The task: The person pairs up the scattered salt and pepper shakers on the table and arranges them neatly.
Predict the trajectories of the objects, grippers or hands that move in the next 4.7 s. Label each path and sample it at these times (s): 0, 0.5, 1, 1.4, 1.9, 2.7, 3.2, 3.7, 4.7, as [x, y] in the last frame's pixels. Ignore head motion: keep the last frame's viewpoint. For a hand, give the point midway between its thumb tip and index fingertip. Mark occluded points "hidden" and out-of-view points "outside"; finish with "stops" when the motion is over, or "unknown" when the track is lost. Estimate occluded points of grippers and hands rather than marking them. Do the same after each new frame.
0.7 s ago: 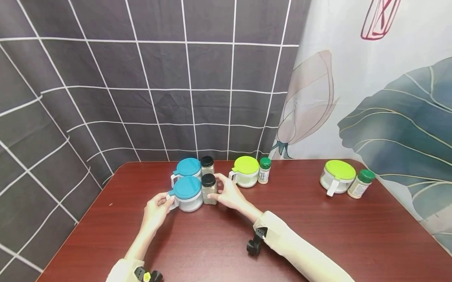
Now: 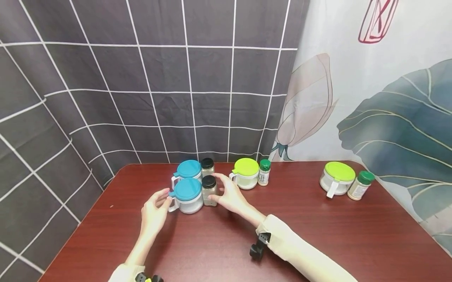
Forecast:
left hand: [171, 194] [170, 188] [181, 185] [193, 184] [210, 183] [229, 185] [241, 187] [251, 187] [268, 186]
right hand: [213, 186] [219, 184] [229, 183] [236, 181] [244, 180] [261, 183] [273, 181] [284, 181] [304, 176]

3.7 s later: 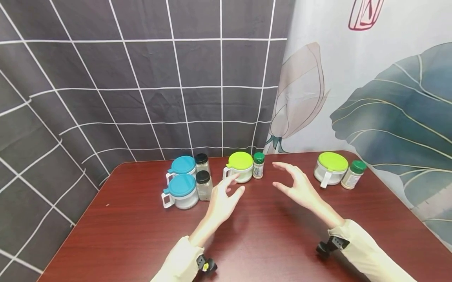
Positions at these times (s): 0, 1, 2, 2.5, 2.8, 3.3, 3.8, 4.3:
left hand: [244, 181] [261, 180] [274, 177] [283, 177] [291, 176] [302, 176] [308, 174] [312, 171]
right hand: [277, 174] [297, 169] [319, 164] [327, 161] [334, 160] [347, 156] [355, 156] [359, 156]

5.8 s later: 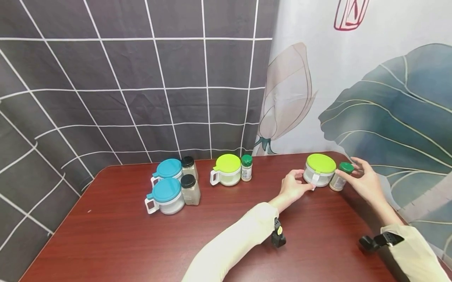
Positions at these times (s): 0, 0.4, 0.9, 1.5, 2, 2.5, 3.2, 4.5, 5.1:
white seasoning pot with lime-green lid: [319, 170] [320, 170] [319, 170] [319, 173] [318, 173] [319, 176] [317, 175] [313, 179] [312, 178]
left hand: [313, 178] [317, 181] [322, 186] [323, 188] [323, 188] [316, 187] [311, 179] [304, 178] [303, 180]
right hand: [351, 165] [347, 167] [348, 169] [347, 171] [346, 172] [345, 175] [347, 174] [344, 178] [345, 178]

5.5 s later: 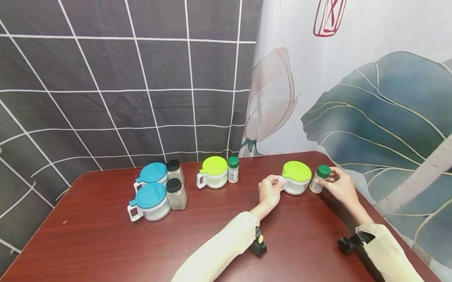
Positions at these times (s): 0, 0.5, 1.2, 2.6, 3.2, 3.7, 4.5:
white seasoning pot with lime-green lid: [296, 178] [293, 179] [282, 181] [253, 185] [247, 188] [238, 192] [224, 193]
small shaker with dark green cap: [320, 179] [316, 178] [311, 178] [287, 178] [277, 181] [270, 184] [254, 186]
left hand: [288, 180] [284, 181] [272, 182] [243, 190] [236, 193] [226, 198] [213, 200]
right hand: [326, 176] [321, 174] [316, 174] [292, 174] [281, 177] [273, 181] [256, 183]

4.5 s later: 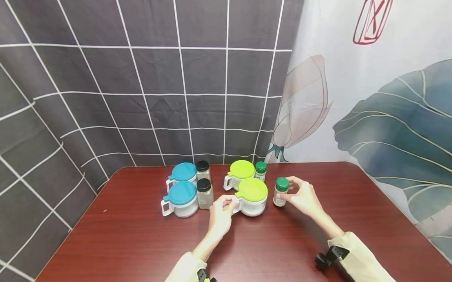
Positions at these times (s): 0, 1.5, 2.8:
small shaker with dark green cap: [281, 192] [270, 194] [268, 193]
right hand: [283, 189] [272, 193] [270, 192]

